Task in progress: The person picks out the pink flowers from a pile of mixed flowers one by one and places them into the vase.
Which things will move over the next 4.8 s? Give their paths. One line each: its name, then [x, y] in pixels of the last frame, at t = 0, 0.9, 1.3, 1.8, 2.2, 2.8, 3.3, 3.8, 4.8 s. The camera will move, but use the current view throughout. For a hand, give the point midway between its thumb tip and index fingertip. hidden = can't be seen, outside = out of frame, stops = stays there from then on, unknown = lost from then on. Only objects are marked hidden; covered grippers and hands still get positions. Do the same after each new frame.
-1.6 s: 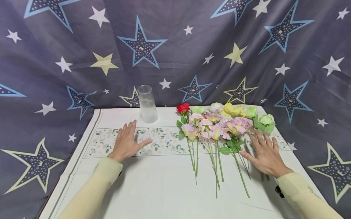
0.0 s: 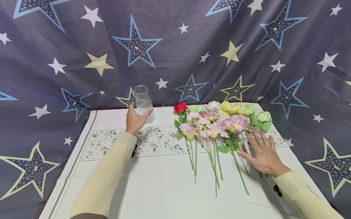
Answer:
clear glass vase: [144, 104] [145, 104] [145, 104] [145, 106] [145, 109] [147, 113] [148, 118] [149, 123] [149, 127]
left hand: [138, 105] [139, 99] [140, 99] [139, 101] [140, 104] [142, 109] [144, 114] [145, 119] [145, 124]

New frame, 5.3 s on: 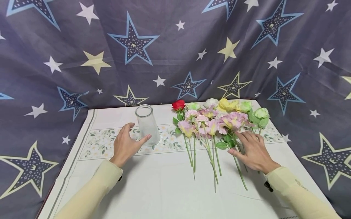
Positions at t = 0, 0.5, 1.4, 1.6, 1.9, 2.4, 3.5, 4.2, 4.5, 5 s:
pink double rose stem with bud: [200, 127] [200, 127] [200, 127] [200, 127] [200, 127] [200, 127] [199, 127] [199, 122] [200, 120] [198, 115]
left hand: [138, 129] [141, 139] [158, 148] [160, 149] [161, 151] [164, 154] [167, 156] stops
right hand: [227, 140] [221, 143] [212, 143] [210, 145] [207, 149] [203, 154] [205, 159] [204, 155] [204, 152] [203, 150]

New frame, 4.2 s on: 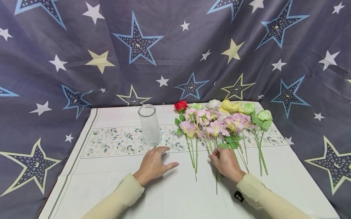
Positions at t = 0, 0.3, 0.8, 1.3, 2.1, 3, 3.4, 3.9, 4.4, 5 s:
pink double rose stem with bud: [202, 123] [203, 120] [201, 116] [198, 115] [198, 114] [191, 115] [187, 116] [184, 118] [184, 118] [180, 112]
left hand: [169, 155] [169, 156] [170, 155] [173, 154] [180, 152] [187, 147] [192, 144] [192, 144] [191, 145] [186, 139]
right hand: [207, 156] [207, 153] [206, 150] [205, 149] [200, 149] [195, 151] [193, 152] [191, 153] [190, 153] [192, 150]

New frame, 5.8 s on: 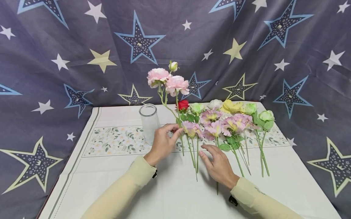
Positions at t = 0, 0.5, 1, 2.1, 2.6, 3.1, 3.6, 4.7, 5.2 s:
pink double rose stem with bud: [173, 102] [162, 92] [153, 84] [123, 61] [102, 56] [112, 72] [124, 81] [144, 98] [144, 98]
left hand: [178, 130] [171, 121] [163, 115] [143, 93] [131, 86] [134, 96] [140, 104] [139, 109] [140, 118]

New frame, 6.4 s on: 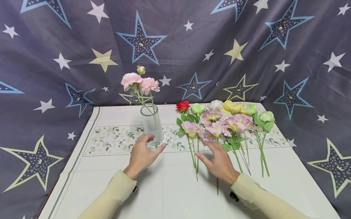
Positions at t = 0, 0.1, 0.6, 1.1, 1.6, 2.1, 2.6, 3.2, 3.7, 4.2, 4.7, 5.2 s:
pink-lilac flower with yellow center: [191, 130] [191, 130] [191, 130] [191, 130] [191, 130] [191, 130] [191, 130] [190, 129] [188, 126] [187, 120] [186, 116] [185, 114]
left hand: [156, 140] [158, 142] [162, 144] [161, 146] [161, 146] [161, 146] [161, 146] [161, 146] [162, 146] [162, 146] [164, 146] [166, 145]
right hand: [195, 147] [195, 147] [195, 147] [194, 148] [192, 149] [191, 152] [191, 154] [192, 152] [194, 147] [193, 142] [191, 140] [189, 139]

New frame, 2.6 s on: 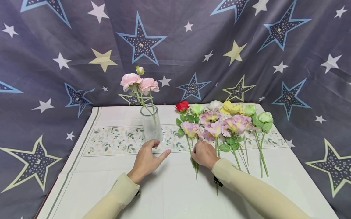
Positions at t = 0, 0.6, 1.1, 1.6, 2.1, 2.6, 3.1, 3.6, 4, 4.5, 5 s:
pink-lilac flower with yellow center: [190, 130] [190, 129] [188, 126] [187, 120] [186, 116] [185, 114] [183, 114] [180, 116] [175, 117] [173, 120] [172, 120]
left hand: [161, 146] [161, 146] [161, 146] [162, 146] [163, 146] [165, 145] [171, 143] [175, 141] [177, 139] stops
right hand: [191, 154] [192, 153] [194, 147] [193, 142] [191, 141] [189, 140] [186, 140] [183, 141] [180, 143] [179, 144] [178, 144]

